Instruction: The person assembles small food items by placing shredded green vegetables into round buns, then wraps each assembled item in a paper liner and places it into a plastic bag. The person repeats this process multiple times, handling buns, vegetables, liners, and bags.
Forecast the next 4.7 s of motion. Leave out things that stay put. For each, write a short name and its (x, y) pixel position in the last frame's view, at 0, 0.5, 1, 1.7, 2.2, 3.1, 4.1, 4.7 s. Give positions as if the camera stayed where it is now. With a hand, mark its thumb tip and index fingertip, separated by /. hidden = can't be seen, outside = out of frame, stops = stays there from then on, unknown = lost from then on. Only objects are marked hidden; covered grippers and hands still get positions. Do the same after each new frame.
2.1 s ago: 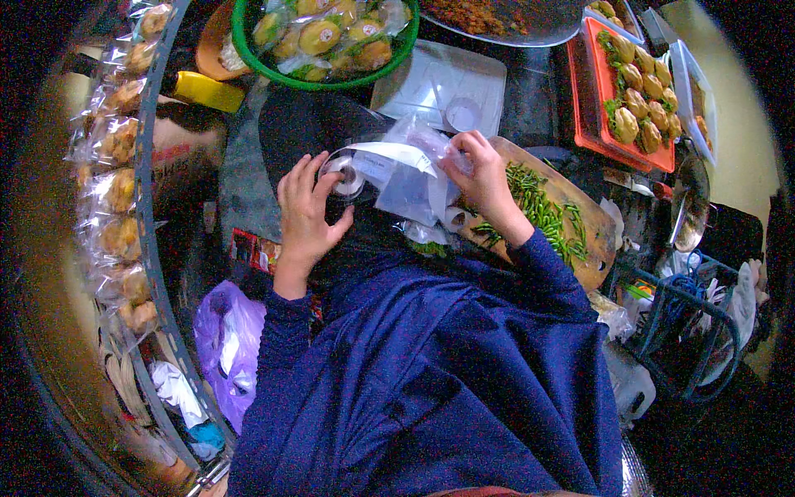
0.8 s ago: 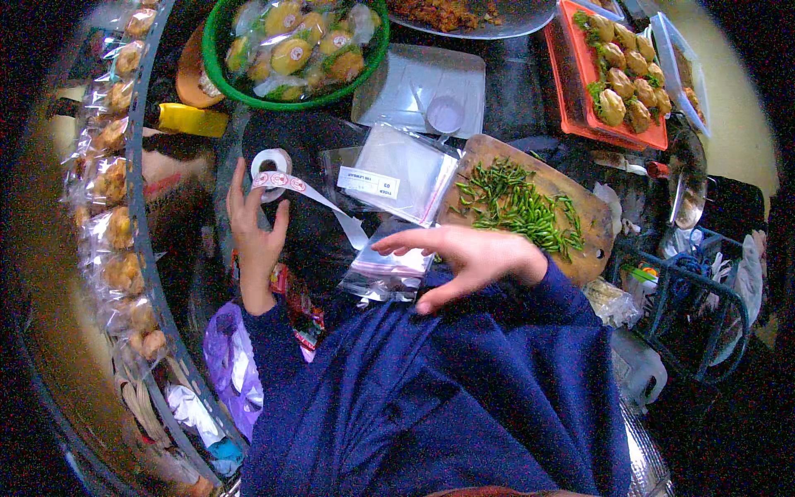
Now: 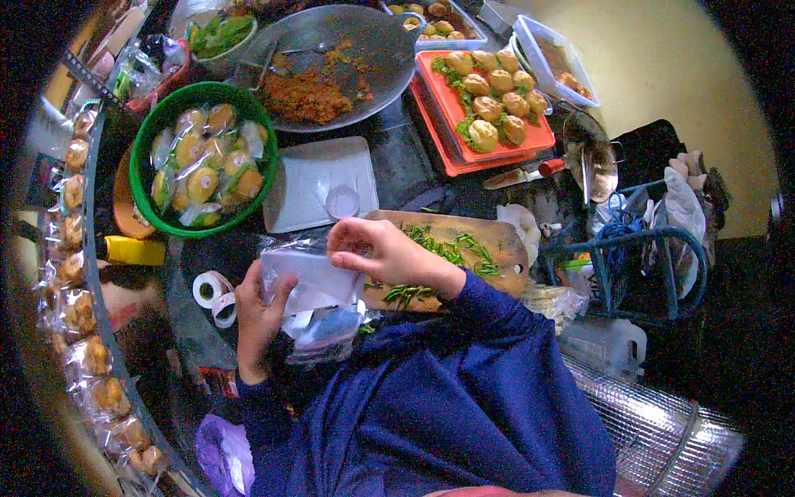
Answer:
stack of clear plastic bags: (311, 276) (318, 284) (313, 279) (315, 232) (350, 175) (388, 176) (401, 164) (401, 164)
stack of white paper liners: (342, 201) (342, 201) (342, 201) (342, 201) (342, 201) (342, 201) (316, 273) (316, 271)
left hand: (293, 277)/(278, 262) (296, 281)/(285, 267) (301, 283)/(289, 263) (293, 242)/(279, 226) (336, 170)/(331, 152) (251, 295)/(249, 280) (315, 267)/(318, 238) (321, 268)/(320, 230)
right hand: (336, 252)/(336, 252) (332, 271)/(317, 255) (328, 245)/(328, 240) (340, 194)/(340, 187) (366, 155)/(364, 139) (389, 144)/(384, 136) (319, 286)/(322, 277) (328, 269)/(326, 265)

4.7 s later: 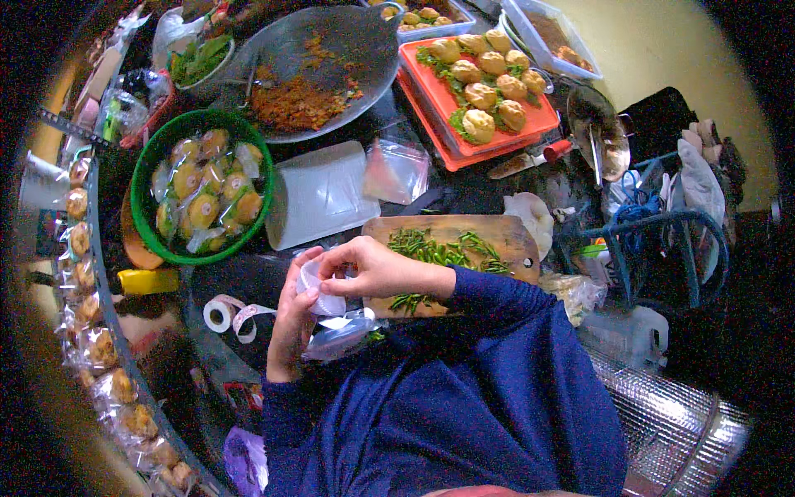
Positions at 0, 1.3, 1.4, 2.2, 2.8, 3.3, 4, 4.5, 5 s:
stack of white paper liners: (320, 286) (399, 207) (398, 209) (381, 204) stops
single white paper liner: hidden hidden hidden (415, 179) (376, 167) (400, 164) (320, 169) stops
round bun with lettuce: (511, 114) (511, 114) (511, 114) (506, 114) (502, 119) (507, 119) (525, 122) (396, 250) (369, 310)
left hand: (318, 289)/(317, 247) (403, 202)/(409, 176) (403, 203)/(410, 176) (404, 158)/(412, 160) (368, 165)/(371, 161) (392, 156)/(395, 154) (311, 186)/(304, 171) (341, 225)/(387, 217) (326, 304)/(362, 273)
right hand: (327, 288)/(326, 282) (421, 191)/(429, 183) (422, 191)/(430, 184) (501, 106)/(518, 104) (493, 115)/(502, 108) (496, 114)/(508, 103) (529, 115)/(519, 107) (399, 263)/(394, 219) (373, 332)/(378, 277)

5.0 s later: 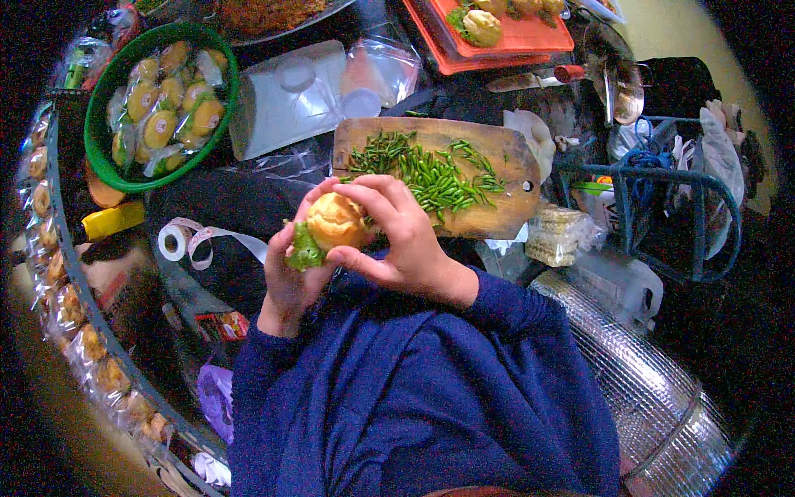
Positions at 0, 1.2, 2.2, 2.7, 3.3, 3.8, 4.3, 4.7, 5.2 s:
round bun with lettuce: (335, 224) (387, 170) (397, 169) (401, 157) (375, 160) (369, 153) (371, 148) (386, 141) (327, 165)
boiled egg slice: hidden hidden hidden hidden hidden (506, 153) (512, 159) (554, 133) (377, 157)
left hand: (282, 217)/(330, 180) (333, 178)/(360, 138) (339, 162)/(380, 143) (334, 163)/(387, 146) (328, 171)/(342, 130) (321, 161)/(335, 120) (326, 159)/(339, 125) (368, 170)/(345, 105) (312, 171)/(315, 118)
right hand: (339, 251)/(346, 184) (550, 140)/(550, 135) (404, 198)/(393, 144) (398, 160)/(386, 128) (553, 121)/(553, 112) (505, 162)/(511, 148) (510, 157)/(515, 154) (553, 132)/(554, 124) (385, 145)/(374, 132)

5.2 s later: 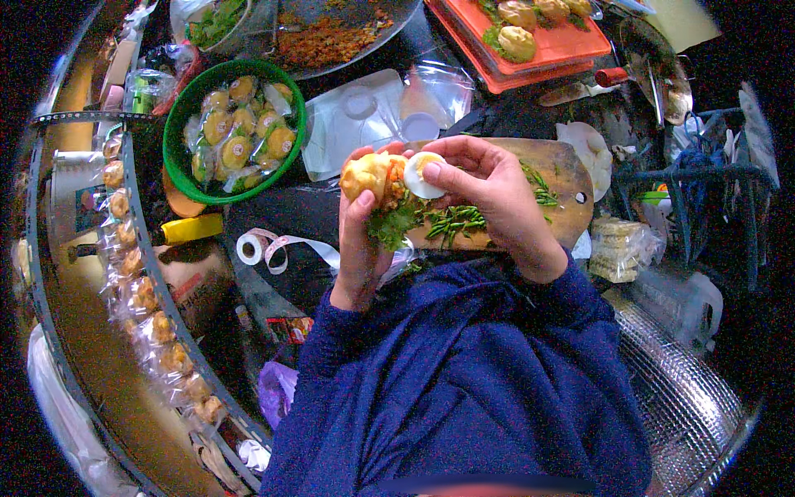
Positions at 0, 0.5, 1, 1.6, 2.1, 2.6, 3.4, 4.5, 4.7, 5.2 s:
single white paper liner: (358, 102) (358, 102) (358, 102) (358, 102) (358, 102) (358, 102) (359, 102) (375, 105) stops
round bun with lettuce: (375, 183) (366, 185) (357, 185) (366, 181) (358, 176) (372, 92) (413, 72) (409, 82) stops
boiled egg slice: (425, 175) (394, 177) (377, 185) hidden hidden hidden hidden hidden hidden hidden
left hand: (369, 189)/(372, 144) (331, 187)/(359, 147) (331, 196)/(349, 150) (340, 181)/(345, 145) (335, 171)/(329, 136) (304, 163)/(306, 136) (351, 93)/(354, 104) (369, 101)/(362, 92) (368, 96)/(361, 92) (361, 99)/(357, 99)
right hand: (428, 164)/(423, 154) (395, 163)/(396, 154) (383, 165)/(377, 154) (371, 191)/(381, 137) (355, 171)/(361, 163) (364, 79)/(368, 87) (416, 58)/(411, 69) (411, 68)/(409, 77) stops

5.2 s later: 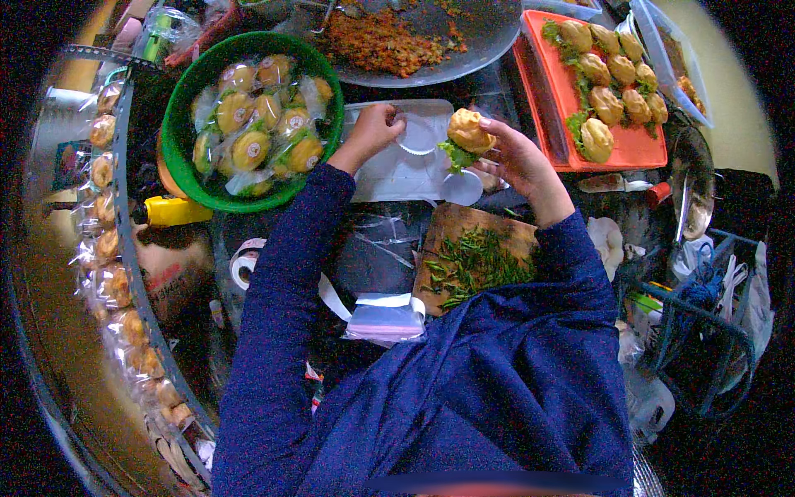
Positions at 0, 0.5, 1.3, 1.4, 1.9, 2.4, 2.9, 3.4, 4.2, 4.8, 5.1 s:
single white paper liner: (417, 134) (416, 113) (419, 134) (419, 134) (412, 127) (407, 139) (407, 147) (406, 146) (417, 139) hidden hidden
round bun with lettuce: (470, 132) (484, 119) (503, 116) (504, 120) (463, 119) (410, 124) (409, 133) (408, 132) (417, 128) stops
left hand: (403, 121)/(398, 118) (395, 110)/(411, 104) (384, 127)/(374, 117) (389, 128)/(380, 121) (393, 123)/(384, 123) (387, 126)/(386, 128) (389, 127)/(389, 127) (386, 124)/(391, 126) (408, 127)/(396, 133) (438, 167)/(430, 164) (432, 173)/(424, 167)
right hand: (483, 121)/(471, 121) (512, 110)/(484, 103) (528, 107)/(505, 102) (531, 111)/(508, 105) (478, 112)/(466, 108) (412, 120)/(417, 112) (407, 133)/(415, 118) (414, 130)/(421, 115) (440, 121)/(452, 110) (614, 238)/(616, 239) (604, 262)/(609, 265)

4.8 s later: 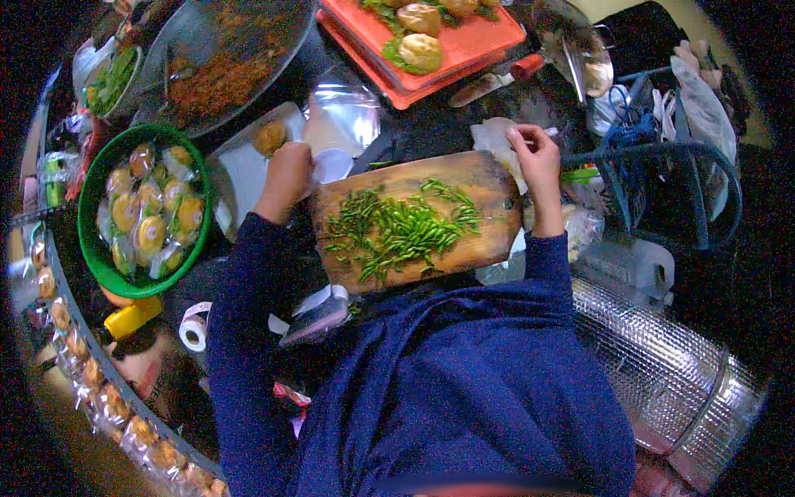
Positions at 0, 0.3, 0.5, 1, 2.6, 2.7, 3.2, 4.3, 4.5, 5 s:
stack of white paper liners: (330, 166) (325, 171) (322, 175) (312, 147) (279, 293) (272, 300) (255, 305) (338, 166) (335, 175) (275, 260)
single white paper liner: hidden hidden hidden hidden hidden hidden hidden (265, 209) (255, 191) (219, 220)
left hand: (311, 162)/(303, 163) (309, 169)/(300, 169) (306, 171)/(297, 168) (296, 143)/(293, 134) (300, 285)/(286, 246) (292, 289)/(284, 251) (282, 290)/(270, 256) (255, 199)/(255, 189) (249, 187)/(248, 186) (294, 266)/(286, 243)
right hand: (503, 130)/(508, 131) (517, 159)/(526, 160) (520, 153)/(525, 155) (490, 113)/(490, 109) (300, 269)/(304, 248) (298, 276)/(300, 254) (286, 276)/(286, 251) (384, 159)/(392, 126) (376, 164)/(382, 137) (301, 247)/(302, 216)

